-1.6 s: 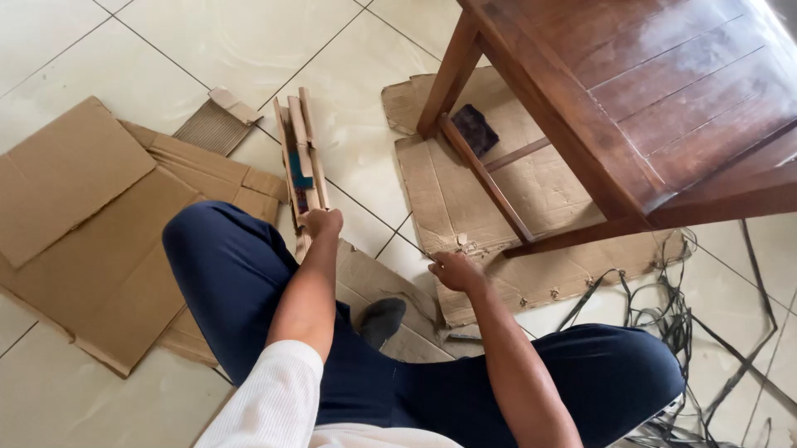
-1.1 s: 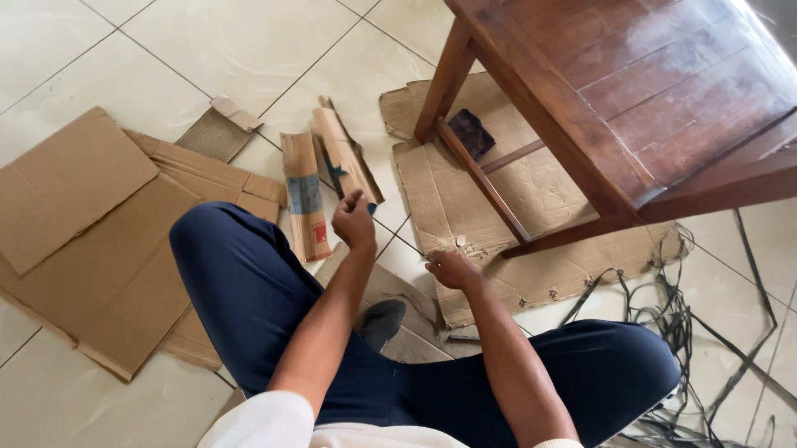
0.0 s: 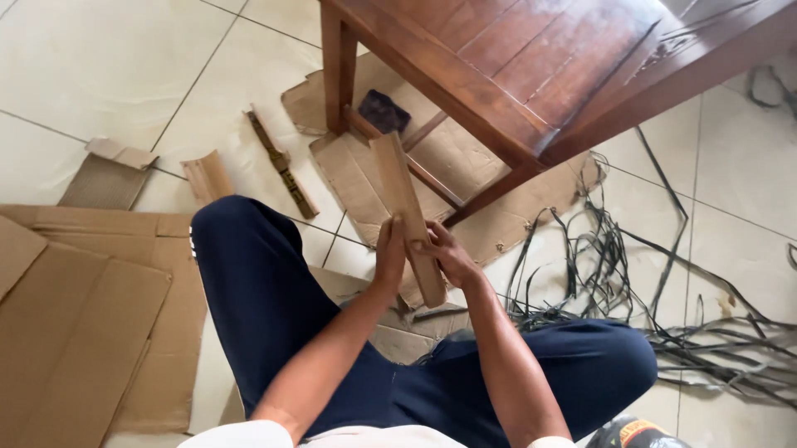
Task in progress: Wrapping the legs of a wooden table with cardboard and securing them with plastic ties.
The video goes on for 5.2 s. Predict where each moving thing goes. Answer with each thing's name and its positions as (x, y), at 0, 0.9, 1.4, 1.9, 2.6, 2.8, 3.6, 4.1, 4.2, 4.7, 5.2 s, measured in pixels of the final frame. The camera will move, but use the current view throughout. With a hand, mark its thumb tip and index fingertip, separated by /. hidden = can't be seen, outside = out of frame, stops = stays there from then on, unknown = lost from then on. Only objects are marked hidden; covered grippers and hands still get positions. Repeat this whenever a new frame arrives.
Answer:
curled cardboard sleeve with teal print: (408, 219) (425, 225) (473, 245) (485, 240) (511, 196) (509, 191) (497, 192) stops
left hand: (397, 219)/(407, 219) (453, 258)/(457, 230) (459, 252)/(463, 235) (468, 223)/(479, 214) (487, 211)/(480, 187) (495, 207)/(486, 174) (490, 205)/(484, 172) (488, 208)/(478, 157) (493, 202)/(484, 157) (487, 199)/(487, 184) (480, 203)/(484, 167)
right hand: (415, 245)/(415, 223) (467, 258)/(466, 234) (548, 211)/(541, 200) (512, 231)/(516, 204) (508, 202)/(527, 180) (504, 198)/(523, 177) (488, 195)/(505, 187) (481, 173)/(513, 167) (483, 172)/(515, 168) (475, 173)/(513, 166) (491, 168)/(521, 163)

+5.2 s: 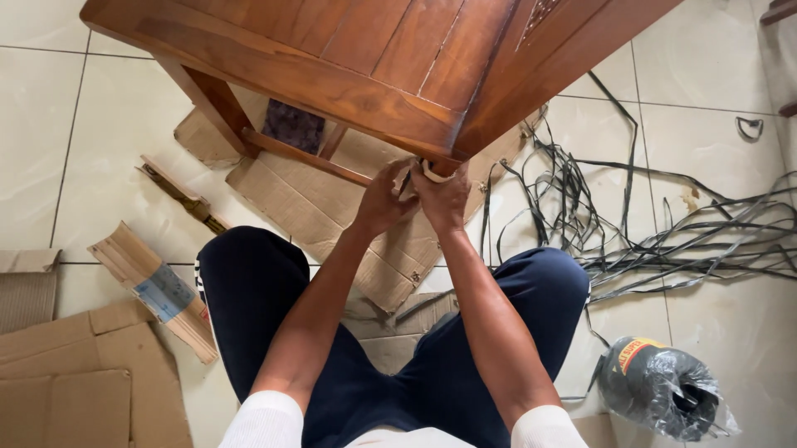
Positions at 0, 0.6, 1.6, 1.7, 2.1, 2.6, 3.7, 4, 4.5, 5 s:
curled cardboard sleeve with teal print: (426, 178) (423, 179) (426, 177) (427, 177) (423, 177) (426, 176) (424, 176) (424, 182) (427, 185) (462, 227)
left hand: (417, 198)/(408, 158) (414, 206)/(401, 176) (420, 197)/(414, 177) (421, 197)/(415, 176) (410, 202)/(395, 173) (417, 207)/(405, 176) (424, 200)/(414, 165) (427, 206)/(405, 168) (423, 204)/(404, 190) (457, 250)/(460, 232)
right hand: (414, 163)/(445, 146) (405, 172)/(435, 148) (407, 183)/(434, 154) (406, 180)/(435, 153) (413, 177)/(436, 152) (408, 176)/(415, 162) (411, 172)/(422, 156) (410, 176)/(417, 164) (415, 191)/(432, 164) (500, 183)/(491, 164)

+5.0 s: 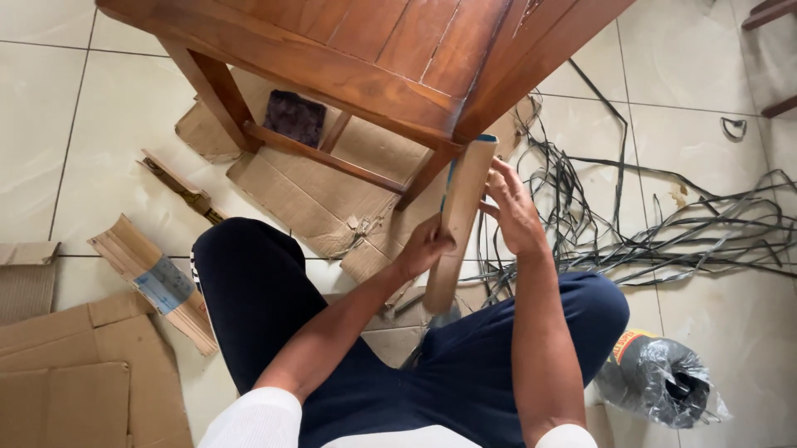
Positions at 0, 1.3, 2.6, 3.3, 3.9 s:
curled cardboard sleeve with teal print: (460, 221) (451, 178) (429, 173) (424, 176) (420, 180)
left hand: (454, 244)/(457, 227) (421, 190)/(422, 180) (439, 181)/(410, 142) (442, 169)/(428, 149) (438, 195)/(403, 156)
right hand: (497, 176)/(489, 160) (429, 194)/(446, 170) (450, 181)/(432, 163) (411, 177)/(416, 165) (435, 251)/(454, 219)

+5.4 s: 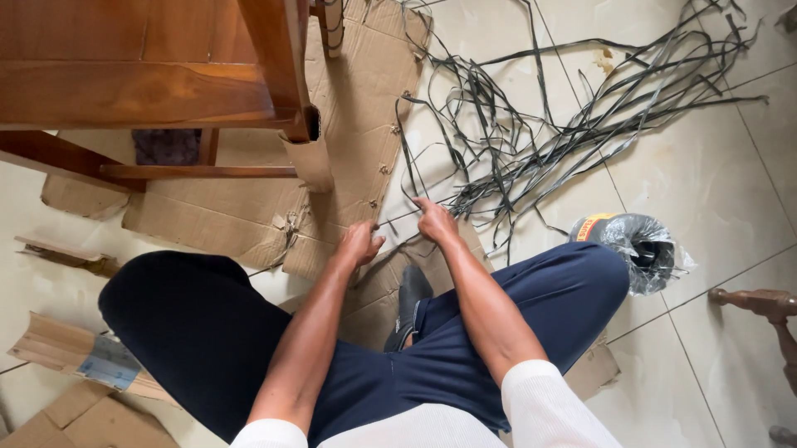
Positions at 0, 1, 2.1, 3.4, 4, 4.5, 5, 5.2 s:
black plastic tie: (401, 218) (396, 219) (377, 130) (292, 134) (303, 144) (312, 149) (322, 144) (323, 142)
left hand: (384, 238)/(376, 226) (382, 208)/(382, 215) (331, 204)/(308, 183) (276, 142)/(254, 115) (284, 146)/(288, 146) (313, 155)/(298, 151) (313, 147)/(296, 147) (313, 148)/(295, 151)
right hand: (426, 216)/(416, 199) (411, 204)/(409, 193) (395, 136)/(389, 121) (298, 150)/(309, 128) (301, 155)/(307, 131) (303, 157)/(303, 117) (336, 138)/(344, 137) (337, 134)/(346, 135)

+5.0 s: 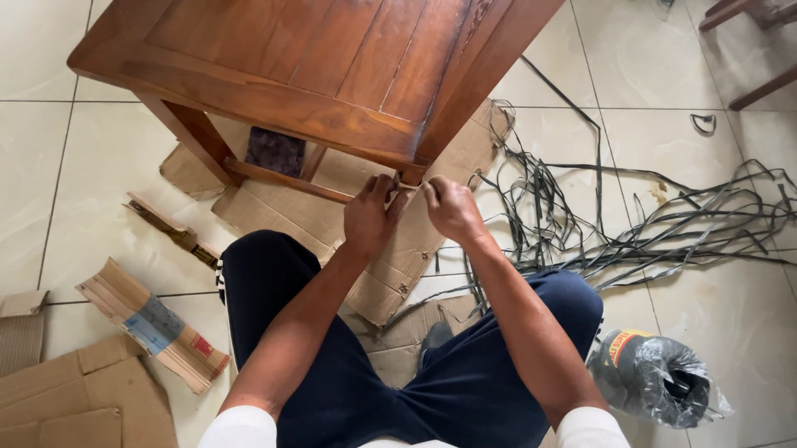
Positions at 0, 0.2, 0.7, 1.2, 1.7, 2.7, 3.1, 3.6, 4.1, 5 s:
black plastic tie: (412, 189) (414, 188) (400, 198) (398, 208) (398, 206) (399, 203) (398, 198) (402, 199) stops
left hand: (408, 190)/(393, 187) (409, 191)/(392, 189) (393, 194)/(391, 194) (395, 207)/(398, 209) (399, 216)/(401, 210) (390, 213)/(390, 209) (388, 201)/(392, 201) (394, 197)/(401, 199) (397, 200)/(399, 200) (393, 213)/(393, 206)
right hand: (423, 188)/(428, 189) (427, 185)/(431, 188) (412, 206)/(412, 200) (398, 233)/(399, 228) (415, 209)/(413, 205) (407, 205)/(406, 197) (404, 204)/(405, 200) (409, 208)/(408, 203) (412, 201)/(416, 197) (418, 202)/(418, 199)

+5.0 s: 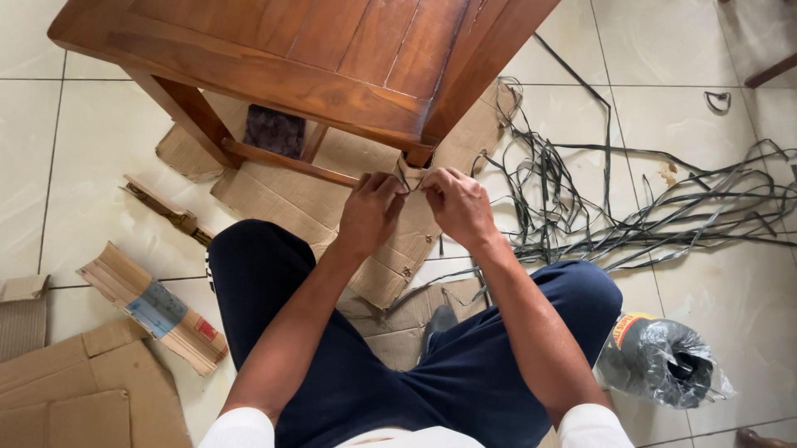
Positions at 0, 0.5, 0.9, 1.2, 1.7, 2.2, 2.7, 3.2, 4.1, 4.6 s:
left hand: (401, 199)/(401, 192) (394, 196)/(389, 194) (391, 195)/(388, 193) (390, 195)/(387, 193) (391, 203)/(409, 181) (398, 206)/(404, 196) (398, 193)/(400, 185) (404, 195)/(410, 178) stops
right hand: (427, 189)/(428, 185) (429, 172)/(429, 169) (434, 168)/(432, 162) (433, 172)/(434, 166) (433, 174)/(436, 169) (422, 189)/(418, 184) (419, 194)/(412, 187) (418, 194)/(418, 187) (424, 192)/(422, 183) (424, 189)/(423, 182)

